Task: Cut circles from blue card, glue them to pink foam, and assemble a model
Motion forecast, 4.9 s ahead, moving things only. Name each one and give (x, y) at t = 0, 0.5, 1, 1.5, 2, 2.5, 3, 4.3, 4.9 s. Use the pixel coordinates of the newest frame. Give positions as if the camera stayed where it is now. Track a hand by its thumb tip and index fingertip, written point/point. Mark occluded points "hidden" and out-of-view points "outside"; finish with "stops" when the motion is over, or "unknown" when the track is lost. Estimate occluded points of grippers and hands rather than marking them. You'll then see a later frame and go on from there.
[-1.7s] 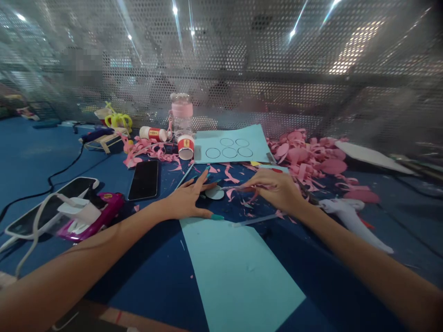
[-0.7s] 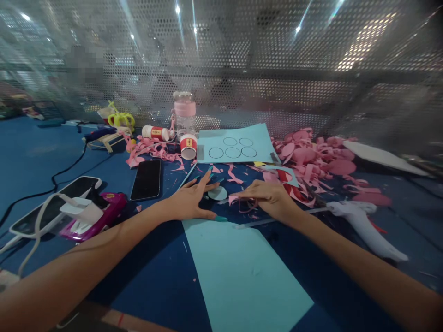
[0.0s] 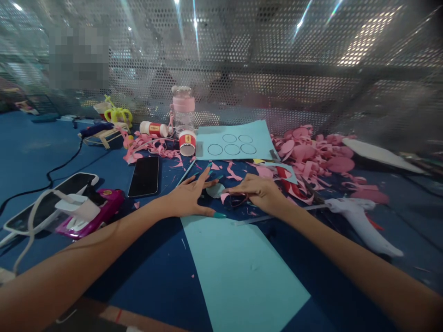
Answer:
blue card and pink foam disc: (215, 191) (215, 191) (216, 191) (217, 190) (219, 185) (219, 185) (226, 198) (229, 196) (250, 175)
clear plastic ruler: (228, 192) (235, 186) (257, 177) hidden hidden hidden hidden hidden hidden
left hand: (216, 216)/(212, 165) (216, 213)/(214, 165) (213, 195)/(217, 176) (213, 192)/(220, 190) (215, 187)/(220, 184) (221, 190)/(212, 179) (227, 209)/(220, 193) (231, 201)/(225, 210) (223, 196)/(213, 194)
right hand: (240, 189)/(225, 192) (252, 184)/(235, 183) (265, 172)/(260, 178) (264, 163)/(255, 158) (237, 178)/(234, 184) (230, 188)/(235, 180) (229, 189)/(235, 206) (233, 186)/(236, 205) (255, 169)/(254, 186)

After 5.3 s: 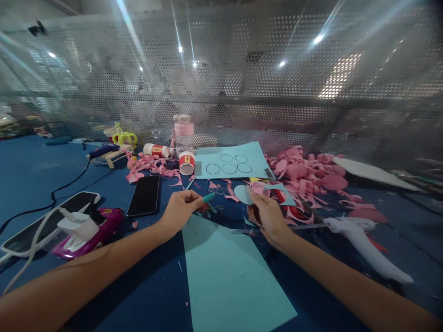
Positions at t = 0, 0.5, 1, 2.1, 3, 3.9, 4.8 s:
blue card and pink foam disc: (244, 194) (244, 194) (240, 194) (222, 214) (216, 230) (215, 228) (212, 213)
left hand: (212, 199)/(205, 205) (209, 198)/(198, 203) (210, 202)/(198, 201) (217, 212)/(206, 230) (217, 209)/(210, 229) (214, 208)/(210, 222) (219, 218)/(213, 216)
right hand: (248, 189)/(250, 205) (247, 189)/(247, 202) (243, 190)/(246, 207) (226, 204)/(231, 236) (220, 213)/(227, 240) (214, 225)/(223, 225) (222, 215)/(215, 206)

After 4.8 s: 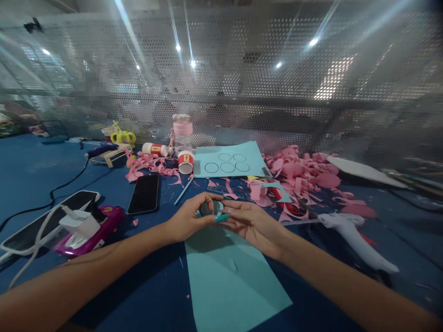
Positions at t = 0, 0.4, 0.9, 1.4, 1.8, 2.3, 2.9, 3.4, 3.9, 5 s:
white hot glue gun: (347, 229) (347, 229) (351, 226) (337, 210) (290, 184) (275, 215) (269, 216) (269, 216) (269, 216) (271, 219)
left hand: (219, 214)/(213, 212) (216, 206)/(206, 197) (213, 196)/(207, 188) (219, 207)/(214, 192) (218, 207)/(210, 194) (219, 214)/(214, 197) (218, 214)/(214, 197) (218, 212)/(214, 197) (216, 208)/(211, 195) (216, 205)/(211, 193)
right hand: (222, 211)/(215, 203) (238, 205)/(233, 204) (339, 238)/(363, 239) (331, 216)/(340, 220) (275, 195)/(283, 216) (269, 224)/(267, 238) (261, 228)/(264, 238) (260, 229)/(266, 239) (260, 229)/(269, 245) (263, 233)/(274, 247)

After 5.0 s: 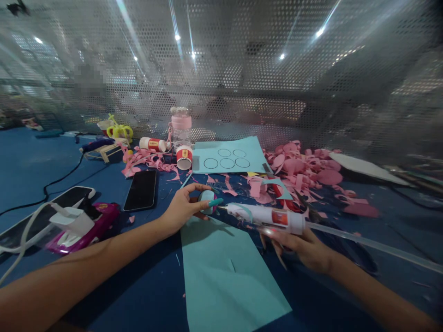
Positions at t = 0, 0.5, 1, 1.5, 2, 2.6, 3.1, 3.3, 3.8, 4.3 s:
blue card and pink foam disc: (208, 201) (200, 191) (203, 195) (210, 203) stops
white hot glue gun: (271, 218) (298, 189) (359, 221) (362, 227) stops
clear plastic ruler: hidden hidden hidden hidden (235, 168) (223, 196) (219, 203) (221, 203) (223, 205) (224, 207)
left hand: (214, 202)/(210, 189) (212, 204)/(202, 179) (207, 204)/(208, 180) (206, 211)/(213, 182) (213, 227)/(213, 194) (213, 230)/(197, 175) (213, 229)/(202, 177) (212, 228)/(203, 179) stops
right hand: (263, 233)/(274, 247) (291, 200)/(296, 199) (362, 227)/(381, 226) (245, 204)/(234, 183) (243, 177)/(237, 175) (233, 196)/(224, 197) (223, 204)/(215, 204) (224, 205)/(218, 206) (226, 205)/(224, 208) (228, 207)/(236, 216)

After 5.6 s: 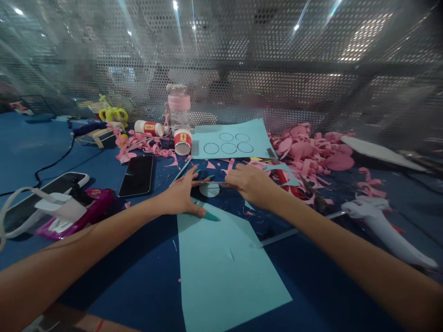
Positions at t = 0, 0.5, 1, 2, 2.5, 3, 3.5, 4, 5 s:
blue card and pink foam disc: (210, 189) (210, 189) (209, 189) (210, 186) (209, 186) (212, 180) (205, 173) (207, 174) (211, 179)
clear plastic ruler: (223, 184) (224, 191) (229, 176) (221, 165) (221, 167) (225, 170) (229, 183) (258, 186) hidden
left hand: (208, 217)/(198, 164) (208, 216)/(200, 163) (206, 188)/(205, 168) (204, 184)/(204, 162) (202, 181)/(198, 159) (209, 177)/(197, 158) (200, 171)/(189, 156) (203, 171)/(192, 156) (208, 175)/(209, 168)
right hand: (230, 182)/(232, 190) (229, 189)/(231, 198) (240, 179)/(250, 186) (225, 170)/(227, 166) (224, 175)/(224, 171) (222, 173)/(223, 182) (218, 180)/(221, 188) (236, 157)/(244, 164) (220, 177)/(236, 187)

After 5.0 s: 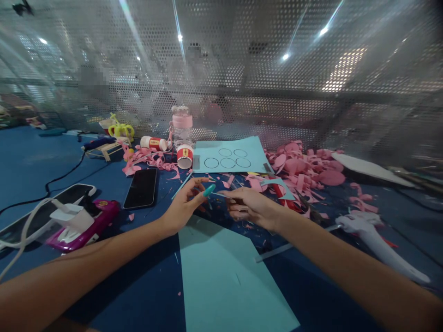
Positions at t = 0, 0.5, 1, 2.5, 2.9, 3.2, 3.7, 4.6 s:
blue card and pink foam disc: (211, 192) (217, 201) (215, 196) (199, 184) stops
plain blue card sheet with cut corner: (228, 277) (228, 277) (228, 277) (228, 277) (228, 277) (228, 277) (228, 277) (227, 257)
left hand: (209, 189)/(209, 182) (210, 203)/(205, 210) (210, 193)/(202, 210) (212, 222)/(212, 186) (188, 192)/(201, 176) (204, 207)/(209, 186) (211, 223)/(217, 197) (191, 202)/(192, 213)
right hand: (219, 190)/(234, 200) (219, 211)/(238, 208) (220, 187)/(226, 207) (228, 197)/(237, 207) (235, 226)/(237, 173) (226, 271)/(219, 197) (234, 224)/(226, 196) (239, 222)/(241, 206)

